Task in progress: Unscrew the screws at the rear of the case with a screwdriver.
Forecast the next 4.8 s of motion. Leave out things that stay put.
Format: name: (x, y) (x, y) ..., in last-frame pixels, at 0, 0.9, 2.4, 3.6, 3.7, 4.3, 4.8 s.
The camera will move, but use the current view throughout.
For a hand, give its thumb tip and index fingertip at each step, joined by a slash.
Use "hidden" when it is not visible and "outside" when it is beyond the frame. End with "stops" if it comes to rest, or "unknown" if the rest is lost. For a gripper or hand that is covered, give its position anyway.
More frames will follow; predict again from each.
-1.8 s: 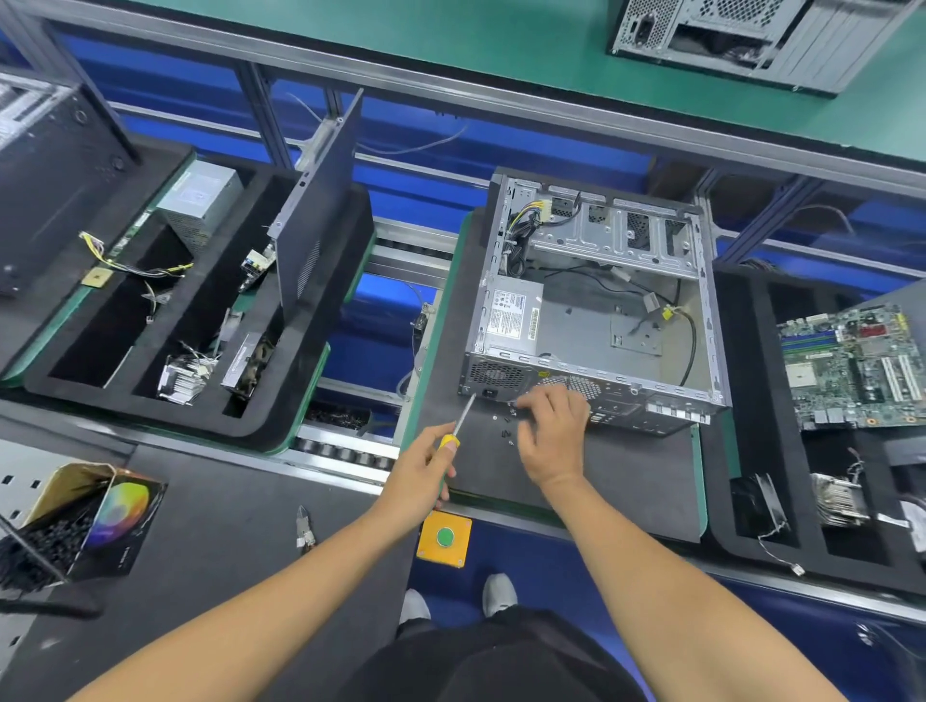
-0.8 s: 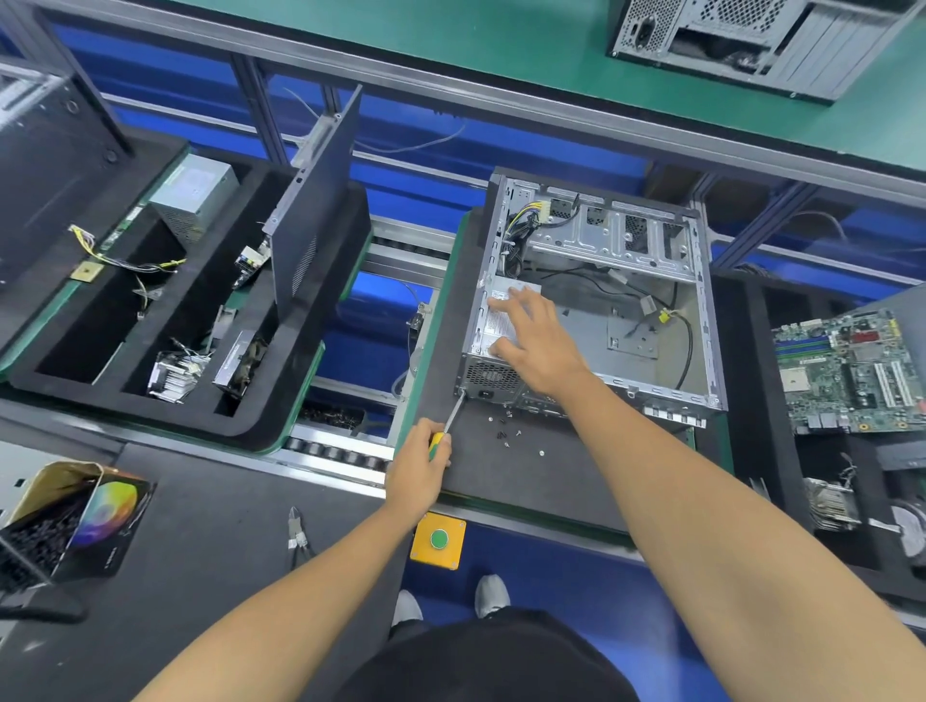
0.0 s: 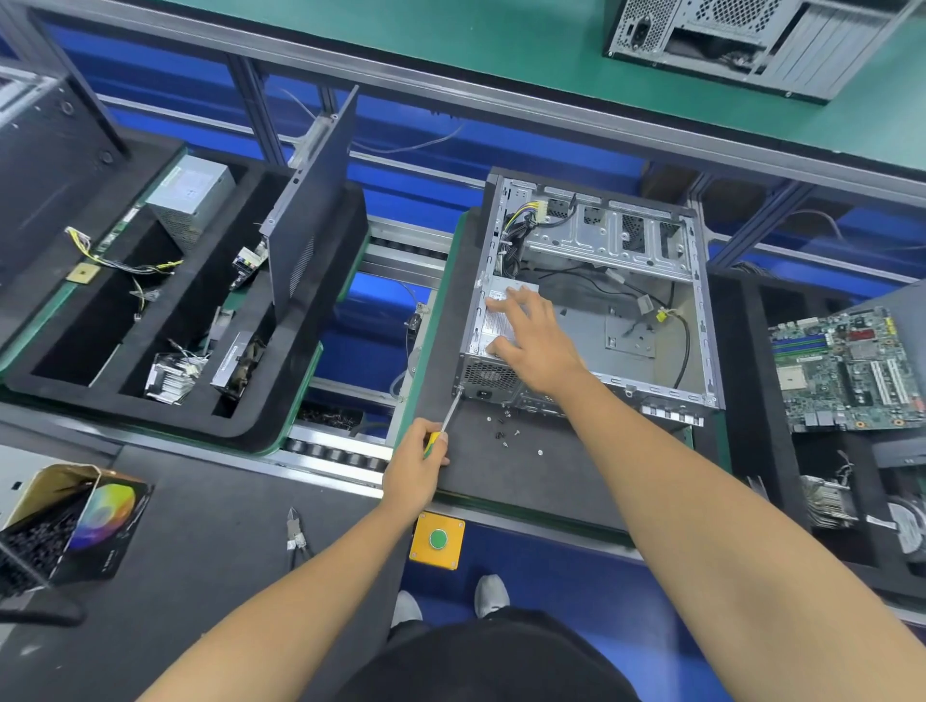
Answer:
green and yellow screwdriver: (434, 437) (445, 439) (440, 442) (447, 442) (446, 441) (447, 457) (446, 432)
left hand: (442, 434)/(443, 435) (450, 433)/(452, 438) (446, 432)/(434, 443) (472, 435)/(440, 419) (466, 434)/(437, 424) (468, 403)/(451, 401) (450, 393)/(458, 403)

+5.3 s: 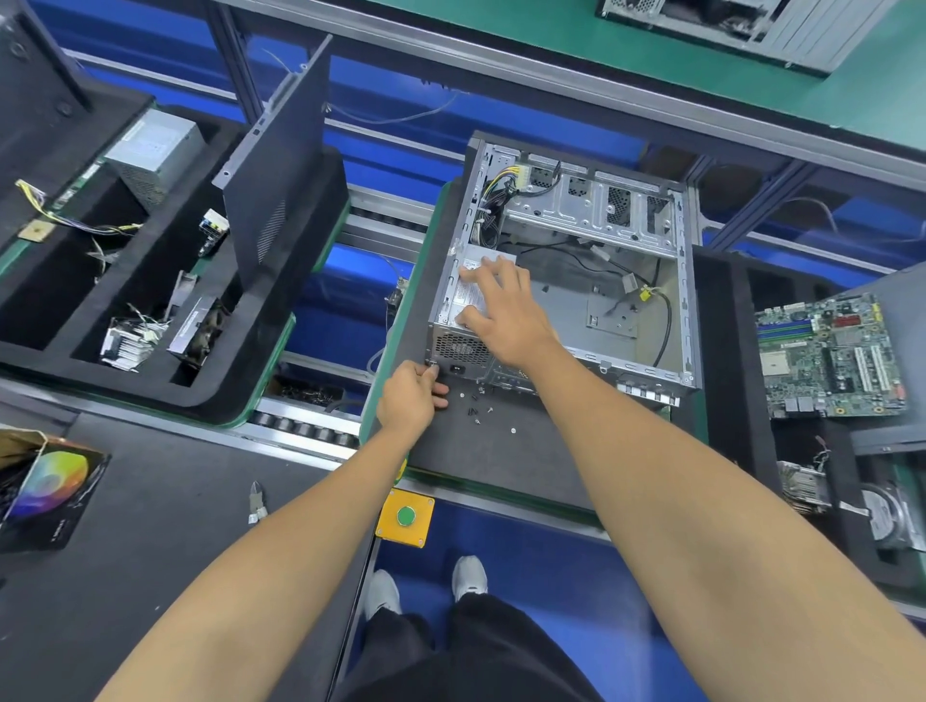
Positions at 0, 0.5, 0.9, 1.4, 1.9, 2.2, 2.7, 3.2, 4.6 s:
green and yellow screwdriver: (414, 420) (419, 446) (434, 433) (439, 424) (444, 414) (421, 414) (444, 400) (453, 421) (455, 422)
left hand: (431, 365)/(433, 378) (429, 366)/(432, 377) (427, 376)/(441, 378) (496, 408)/(490, 411) (501, 424)/(519, 410) (498, 403)/(492, 392) (453, 394)/(451, 398) (460, 407)/(457, 415) (461, 410)/(459, 418)

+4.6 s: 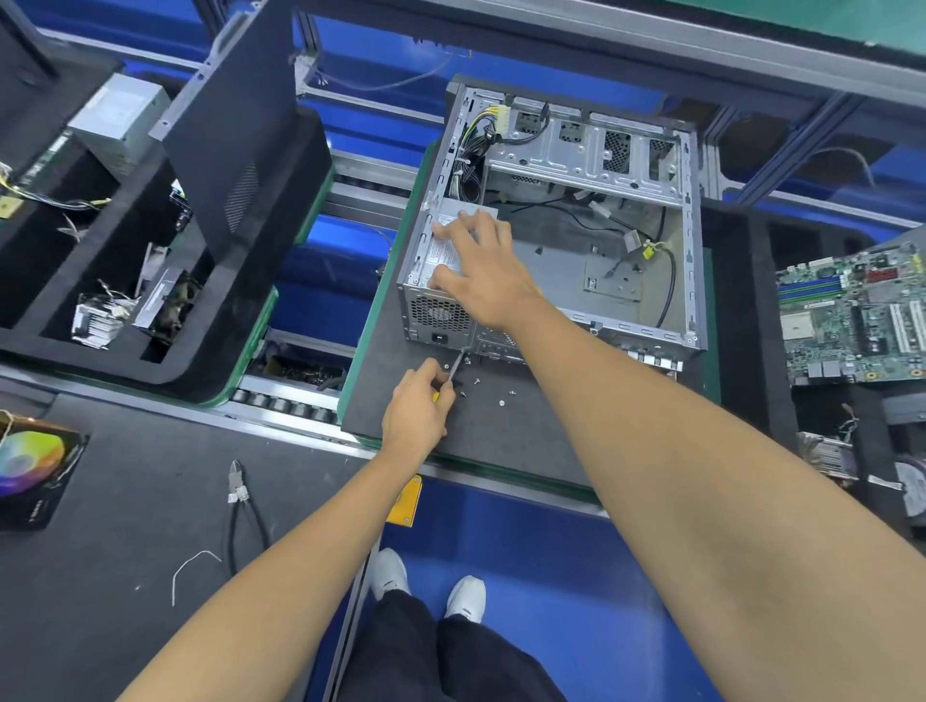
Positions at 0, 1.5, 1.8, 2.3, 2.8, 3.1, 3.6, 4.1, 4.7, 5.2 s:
left hand: (444, 382)/(441, 390) (449, 380)/(447, 386) (456, 407)/(431, 385) (453, 383)/(453, 399) (460, 396)/(433, 396) (452, 381)/(437, 406) (442, 386)/(441, 417) (445, 391)/(433, 416) (442, 387)/(438, 419) (438, 385)/(433, 415)

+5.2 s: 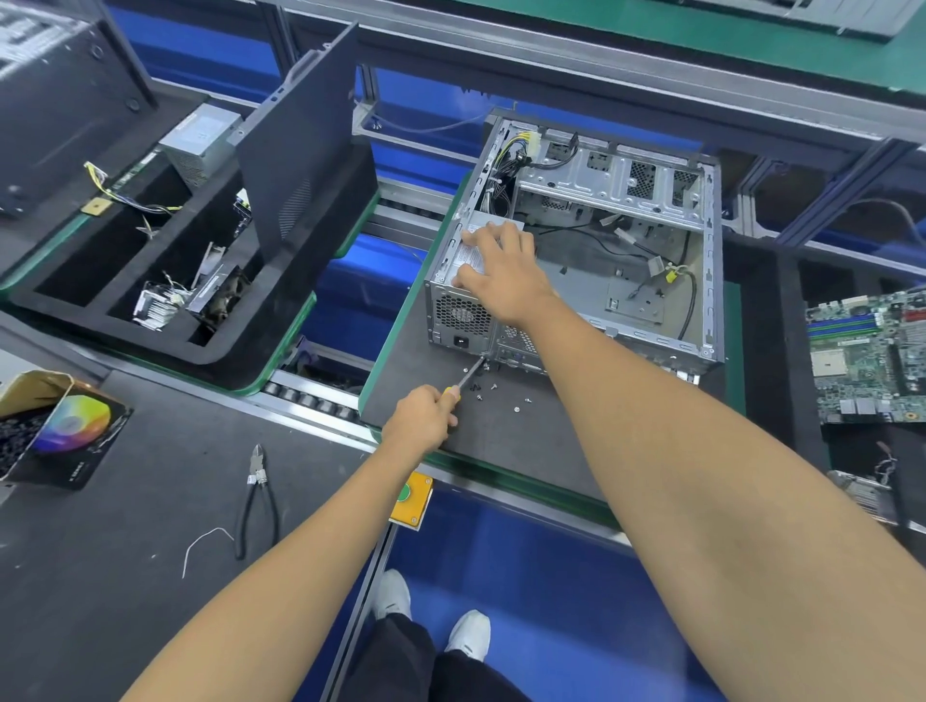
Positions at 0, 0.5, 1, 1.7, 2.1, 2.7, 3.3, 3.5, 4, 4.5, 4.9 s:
green and yellow screwdriver: (450, 397) (450, 396) (450, 394) (446, 390) (437, 395) (424, 405) (422, 409) (415, 403) (493, 426) (666, 443) (677, 403)
left hand: (455, 385)/(448, 414) (456, 386)/(447, 412) (459, 383)/(446, 408) (463, 381)/(440, 392) (457, 396)/(437, 393) (442, 404)/(425, 399) (439, 411)/(424, 406) (435, 405)/(419, 401) (486, 440)/(496, 412) (665, 471)/(656, 437) (680, 423)/(668, 411)
right hand: (463, 268)/(467, 236) (463, 269)/(467, 237) (464, 267)/(467, 236) (462, 268)/(469, 235) (463, 268)/(467, 236) (473, 361)/(463, 334) (478, 410)/(473, 362) (479, 412)/(482, 359) (542, 411)/(542, 384) (687, 450)/(679, 447) (690, 407)/(686, 381)

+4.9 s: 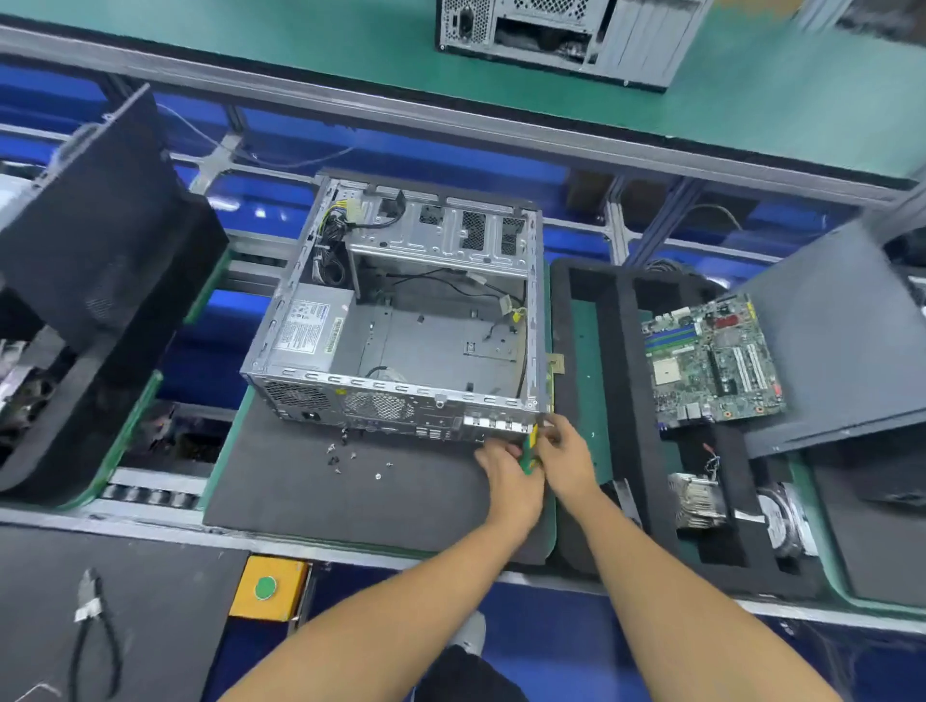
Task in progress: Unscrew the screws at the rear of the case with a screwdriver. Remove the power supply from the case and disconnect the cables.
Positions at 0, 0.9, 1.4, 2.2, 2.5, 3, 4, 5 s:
gray power supply with cables: (305, 331) (330, 329) (325, 335) (329, 319) (326, 319) (329, 317) (368, 318) (364, 304)
left hand: (533, 464)/(520, 454) (398, 281)/(384, 267) (367, 302)/(366, 285) (385, 289)/(390, 247) (383, 305)/(389, 269) (385, 276)/(378, 240) (426, 279)/(424, 253) (409, 283)/(381, 236)
right hand: (543, 444)/(538, 417) (520, 309)/(546, 287) (524, 332)/(555, 278) (534, 334)/(559, 277) (537, 336)/(560, 279) (533, 337)/(561, 280) (518, 334)/(556, 282) (516, 322)/(556, 282)

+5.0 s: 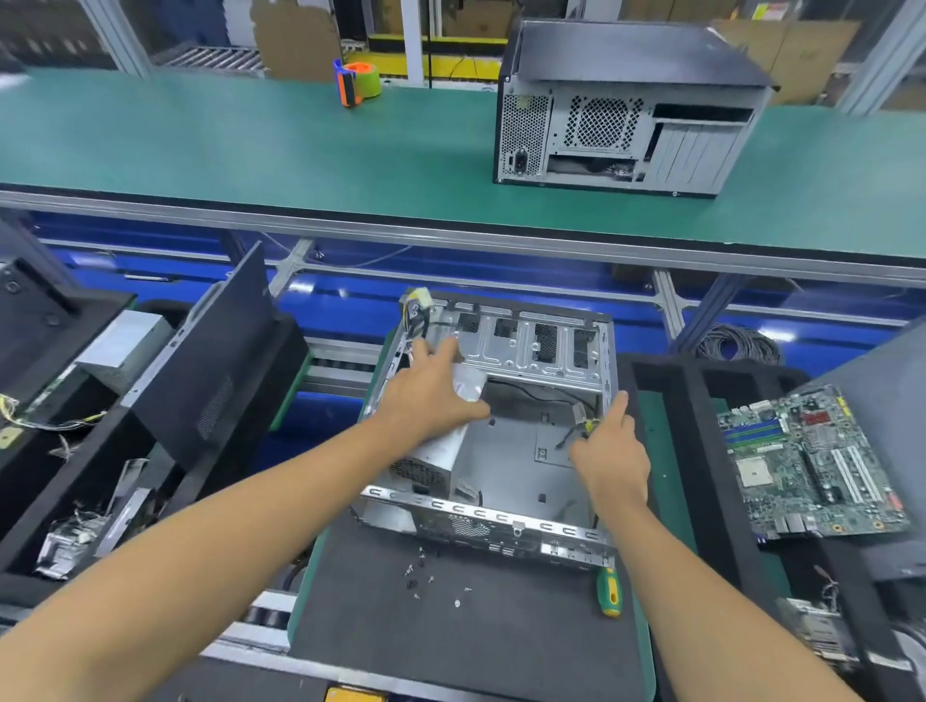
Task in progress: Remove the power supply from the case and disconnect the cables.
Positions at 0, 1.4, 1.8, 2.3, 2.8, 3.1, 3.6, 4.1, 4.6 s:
gray power supply with cables: (443, 427) (410, 422) (429, 424) (427, 410) (461, 400) (523, 387) (712, 389) (720, 431) (708, 409)
left hand: (487, 412)/(459, 367) (405, 444)/(412, 367) (411, 447)/(417, 372) (415, 418)/(411, 342) (461, 371)/(445, 314) (538, 356)/(512, 310) (749, 353)/(695, 317) (762, 410)/(720, 383) (746, 391)/(708, 365)
right hand: (591, 438)/(629, 395) (581, 432)/(616, 390) (517, 421)/(502, 421) (538, 315)/(530, 307) (563, 316)/(552, 283) (630, 321)/(647, 267) (756, 311)/(754, 285) (743, 396)/(752, 381) (747, 389)/(734, 361)

